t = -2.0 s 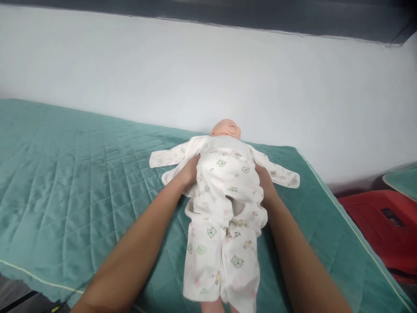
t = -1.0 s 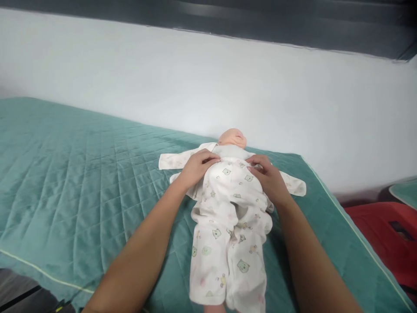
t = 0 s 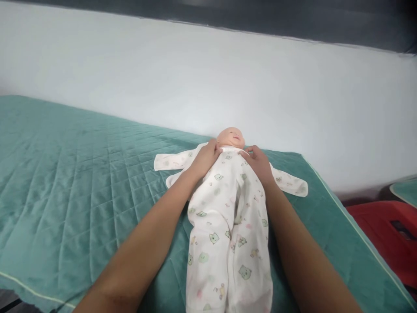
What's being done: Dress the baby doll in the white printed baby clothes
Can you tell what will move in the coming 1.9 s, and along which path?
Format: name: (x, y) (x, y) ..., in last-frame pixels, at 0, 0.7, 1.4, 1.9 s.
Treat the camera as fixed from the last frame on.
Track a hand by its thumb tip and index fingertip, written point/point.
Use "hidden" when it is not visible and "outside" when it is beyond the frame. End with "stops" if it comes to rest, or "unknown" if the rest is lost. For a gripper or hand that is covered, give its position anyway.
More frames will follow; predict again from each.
left hand: (221, 151)/(218, 153) (212, 154)/(212, 156) (214, 151)/(219, 148) (211, 163)/(216, 152)
right hand: (241, 153)/(245, 157) (245, 157)/(247, 163) (250, 158)/(249, 155) (250, 177)/(250, 160)

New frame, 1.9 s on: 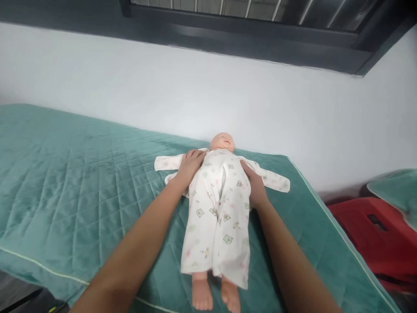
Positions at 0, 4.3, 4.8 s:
white printed baby pants: (219, 213) (221, 215) (226, 206)
left hand: (204, 163)/(208, 154) (205, 164)/(211, 167) (210, 165)/(214, 166)

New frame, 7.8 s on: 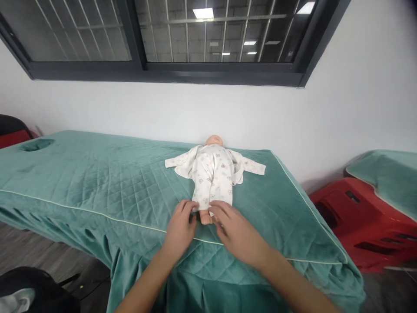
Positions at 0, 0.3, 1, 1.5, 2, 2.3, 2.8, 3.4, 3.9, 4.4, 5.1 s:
left hand: (193, 217)/(200, 208) (194, 211)/(197, 210) (192, 212)/(194, 215) (190, 225)/(195, 223) (197, 183)/(201, 178) (206, 183)/(207, 179) (205, 178)/(206, 177) (195, 181)/(196, 184) (183, 171)/(178, 167) (185, 171)/(180, 171) (184, 171)/(182, 172)
right hand: (222, 223)/(207, 212) (219, 220)/(206, 200) (217, 213)/(216, 217) (214, 218)/(215, 223) (229, 182)/(227, 181) (229, 183)/(227, 181) (234, 188)/(233, 190) (237, 188)/(235, 192) (240, 176)/(246, 176) (250, 170)/(250, 169) (221, 163)/(220, 162)

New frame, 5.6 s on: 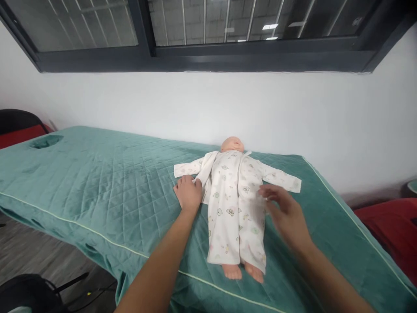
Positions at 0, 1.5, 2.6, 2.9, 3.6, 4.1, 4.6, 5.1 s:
left hand: (197, 181)/(195, 181) (233, 149)/(234, 154) (234, 148)/(235, 151) (233, 150)/(234, 151) (232, 154)/(236, 151) (231, 154)/(238, 156) (229, 153)/(237, 153) (229, 153)/(237, 153)
right hand: (267, 200)/(261, 192) (241, 154)/(236, 154) (238, 153)/(236, 150) (237, 154)/(236, 152) (236, 155)/(236, 155) (243, 156)/(237, 156) stops

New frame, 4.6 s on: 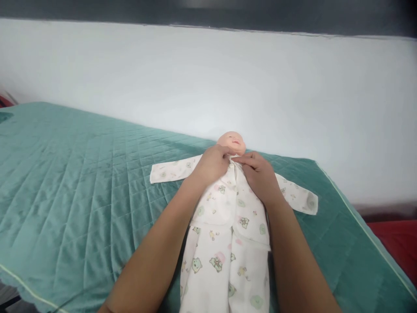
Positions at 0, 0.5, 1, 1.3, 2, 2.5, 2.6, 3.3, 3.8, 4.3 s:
left hand: (227, 158)/(239, 159) (227, 158)/(238, 159) (225, 157)/(233, 160) (223, 156)/(233, 157) (223, 159)/(234, 158) (224, 156)/(239, 154) (224, 157)/(238, 157) (223, 158)/(235, 161) (227, 161)/(235, 166) (228, 172)/(234, 171)
right hand: (246, 166)/(232, 163) (249, 165)/(234, 164) (249, 165)/(234, 160) (249, 164)/(235, 160) (248, 164)/(238, 160) (248, 164)/(239, 160) (249, 164)/(239, 161) (248, 166)/(233, 162) (248, 169)/(239, 168) (234, 175)/(237, 178)

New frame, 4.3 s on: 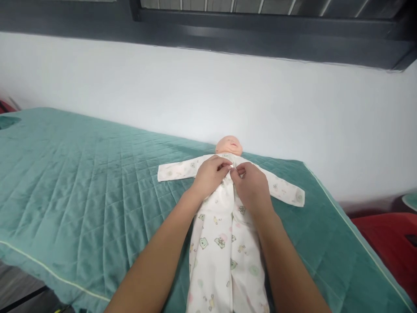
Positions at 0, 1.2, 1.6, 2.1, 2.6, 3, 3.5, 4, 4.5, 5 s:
left hand: (228, 168)/(233, 167) (233, 167)/(232, 165) (232, 173)/(232, 167) (232, 171)/(232, 172) (239, 189)/(235, 187) (236, 190)/(236, 193) (241, 190)/(239, 193) (244, 189)/(238, 188) (240, 192)/(234, 188) (243, 189)/(235, 188)
right hand: (234, 171)/(236, 173) (233, 174)/(232, 167) (237, 182)/(235, 170) (239, 190)/(242, 190) (242, 185)/(240, 189) (243, 192)/(241, 193) (244, 195)/(244, 198) (244, 191)/(245, 194) (241, 190)/(239, 191) (242, 191)/(237, 191)

